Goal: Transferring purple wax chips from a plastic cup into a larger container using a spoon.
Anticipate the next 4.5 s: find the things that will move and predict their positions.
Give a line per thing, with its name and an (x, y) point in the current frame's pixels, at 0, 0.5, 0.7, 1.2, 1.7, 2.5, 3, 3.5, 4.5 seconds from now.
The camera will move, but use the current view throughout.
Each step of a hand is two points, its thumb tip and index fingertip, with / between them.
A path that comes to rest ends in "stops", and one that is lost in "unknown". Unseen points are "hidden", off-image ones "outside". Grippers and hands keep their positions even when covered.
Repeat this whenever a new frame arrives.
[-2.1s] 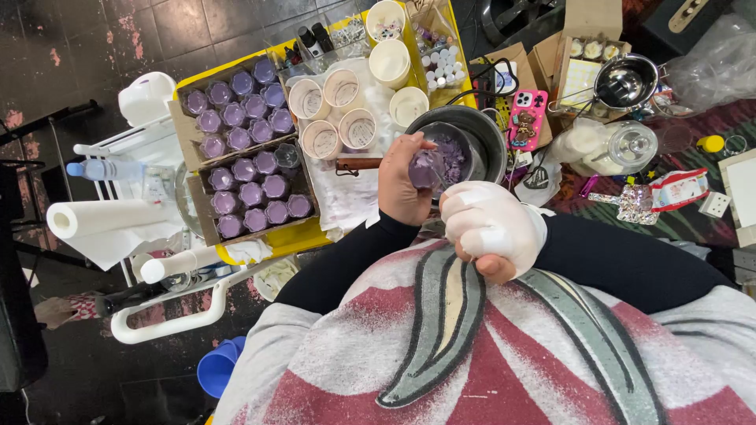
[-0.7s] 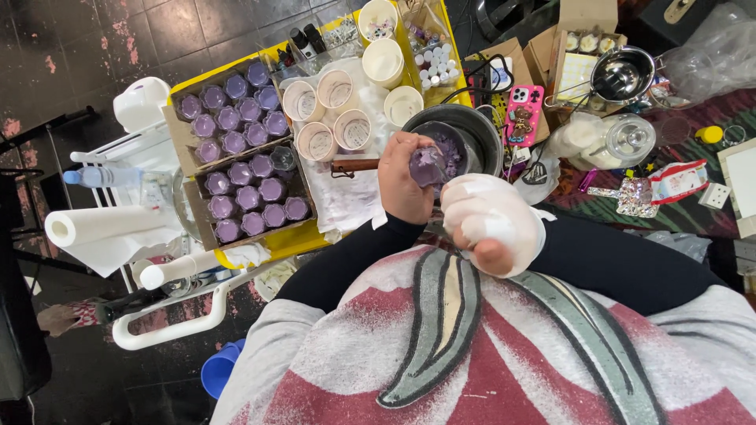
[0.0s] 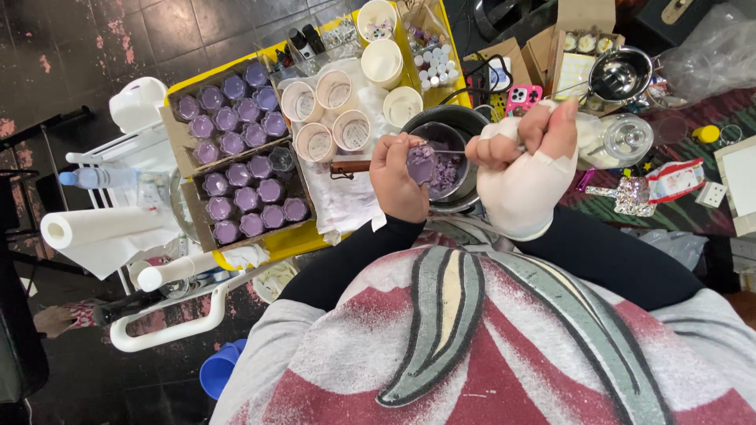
small clear cup of purple wax: (421, 163) (422, 165) (417, 161) (422, 158) (417, 144) (404, 144) (404, 147) (420, 160) (424, 169)
thin metal spoon with white handle: (451, 152) (449, 166) (451, 166) (454, 167) (459, 172) (464, 177) (476, 154) (441, 168) hidden
left hand: (399, 137)/(407, 147) (404, 135)/(408, 147) (398, 131)/(404, 136) (406, 128)/(416, 137) (426, 126)/(417, 135) (392, 124)/(402, 131) (387, 126)/(407, 128) (411, 129)/(433, 148) (415, 134)/(428, 149)
right hand: (582, 103)/(532, 148) (554, 154)/(507, 190) (492, 207)/(480, 222) (548, 202)/(509, 214) (543, 182)/(522, 205) (467, 258)/(471, 239) (629, 210)/(554, 211) (497, 260)/(486, 244) (516, 166)/(501, 206)

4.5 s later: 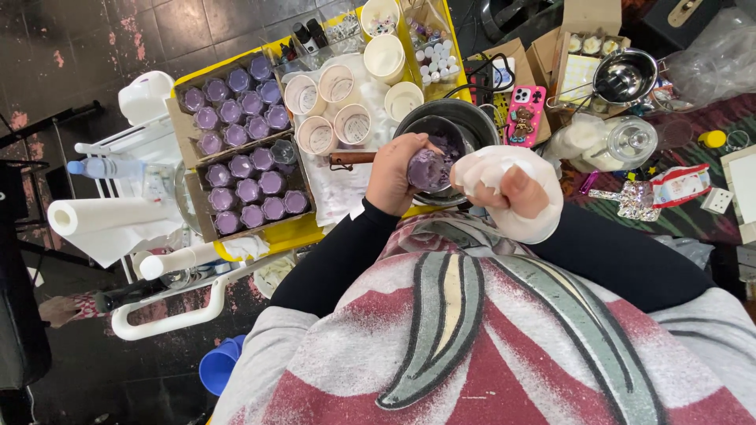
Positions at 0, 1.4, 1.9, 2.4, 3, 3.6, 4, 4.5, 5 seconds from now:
small clear cup of purple wax: (428, 170) (414, 143) (413, 144) (409, 141) (405, 133) (417, 155) (416, 162) (420, 160) (428, 165)
thin metal spoon with white handle: hidden hidden (474, 157) (475, 155) (476, 152) (445, 171) (441, 177) (437, 178) (454, 181)
left hand: (419, 135)/(431, 150) (428, 122)/(417, 135) (396, 121)/(419, 130) (391, 122)/(403, 116) (381, 116)/(400, 113) (405, 125)/(418, 138) (402, 131)/(416, 138) (404, 131)/(422, 140) (420, 132)/(439, 149)
right hand: (520, 170)/(504, 209) (501, 201)/(494, 215) (541, 165)/(515, 197) (479, 232)/(480, 224) (604, 197)/(544, 211) (479, 274)/(477, 251) (485, 240)/(478, 241) (476, 223)/(472, 233) (501, 244)/(495, 244)

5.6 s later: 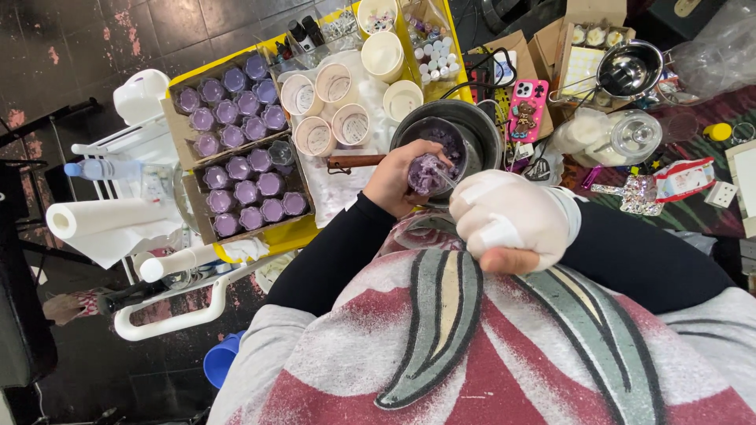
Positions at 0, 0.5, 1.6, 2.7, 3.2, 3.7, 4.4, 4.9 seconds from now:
small clear cup of purple wax: (429, 174) (428, 165) (425, 147) (405, 165) (405, 164) (400, 163) (408, 157) (409, 162)
thin metal spoon with white handle: (446, 179) (448, 176) hidden (485, 163) (479, 162) (482, 158) (470, 162) (462, 172)
left hand: (433, 142)/(443, 160) (428, 130)/(440, 149) (433, 129)/(422, 141) (396, 138)/(407, 147) (394, 139)/(405, 147) (386, 136)/(402, 147) (389, 124)/(411, 137) (397, 128)/(419, 144)
right hand: (484, 266)/(500, 250) (492, 244)/(498, 241) (563, 155)/(533, 191) (507, 180)/(507, 174) (515, 168)/(508, 172) (516, 160)/(509, 160) (509, 175)/(500, 167) (500, 187)/(487, 178)

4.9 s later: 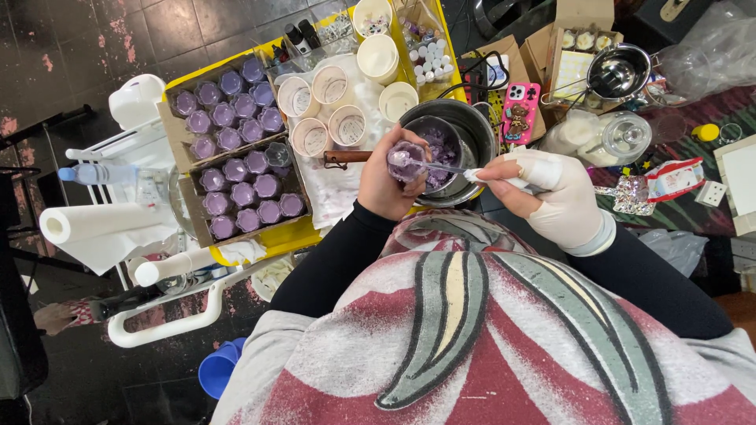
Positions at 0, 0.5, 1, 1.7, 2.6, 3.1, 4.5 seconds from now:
small clear cup of purple wax: (405, 162) (407, 162) (409, 162) (419, 148) (404, 140) (416, 152) (421, 135)
thin metal spoon with white handle: (458, 171) (452, 175) (435, 177) (454, 172) (480, 150) (457, 172) (443, 178)
left hand: (393, 128)/(415, 144) (391, 128)/(414, 146) (386, 131)/(412, 145) (407, 120)/(413, 130) (382, 110)/(406, 128) (404, 111)/(421, 137) (409, 107)/(410, 118)
right hand: (495, 187)/(483, 177) (490, 194)/(475, 184) (466, 202)/(448, 188) (480, 194)/(469, 181) (527, 158)/(514, 150) (494, 190)/(479, 178) (462, 215)/(444, 191)

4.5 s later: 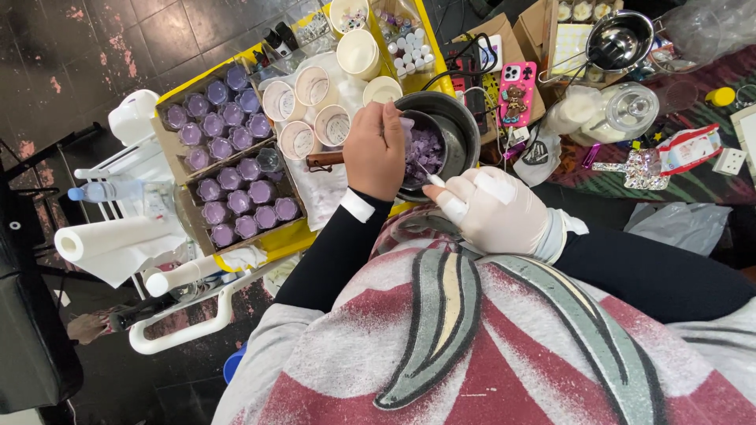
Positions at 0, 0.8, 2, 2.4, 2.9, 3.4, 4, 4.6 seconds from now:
small clear cup of purple wax: (405, 133) (384, 150) (384, 160) stops
thin metal spoon with white handle: (429, 176) (451, 180) (459, 177) (458, 179) (469, 173) (473, 164) (465, 173) (465, 169)
left hand: (390, 106)/(393, 117) (366, 131)/(375, 133) (367, 145)/(374, 146) stops
right hand: (451, 212)/(430, 189) (480, 204)/(466, 193) (484, 206)/(472, 194) (494, 205)/(471, 191) (494, 199)/(477, 190) (504, 174)/(486, 163) (495, 191)/(482, 178) (496, 193)/(482, 175)

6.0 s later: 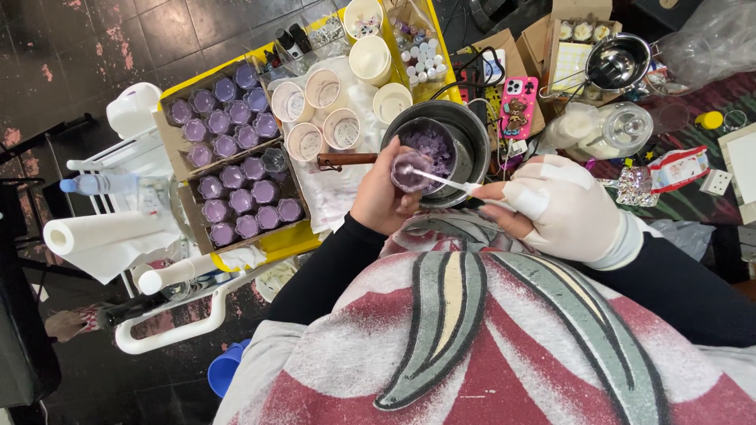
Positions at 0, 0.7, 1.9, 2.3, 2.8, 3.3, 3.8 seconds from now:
small clear cup of purple wax: (411, 172) (416, 177) (412, 169) (413, 171) (408, 159) (415, 165) (419, 154)
left hand: (393, 140)/(416, 160) (405, 146)/(437, 167) (390, 146)/(419, 155) (380, 145)/(413, 149) (377, 140)/(409, 142) (381, 142)/(416, 143) (386, 139)/(409, 134)
right hand: (484, 215)/(480, 194) (460, 221)/(458, 197) (465, 263)/(465, 230) (496, 247)/(495, 216) (481, 267)/(480, 228) (473, 255)/(476, 225) (477, 254)/(481, 225)

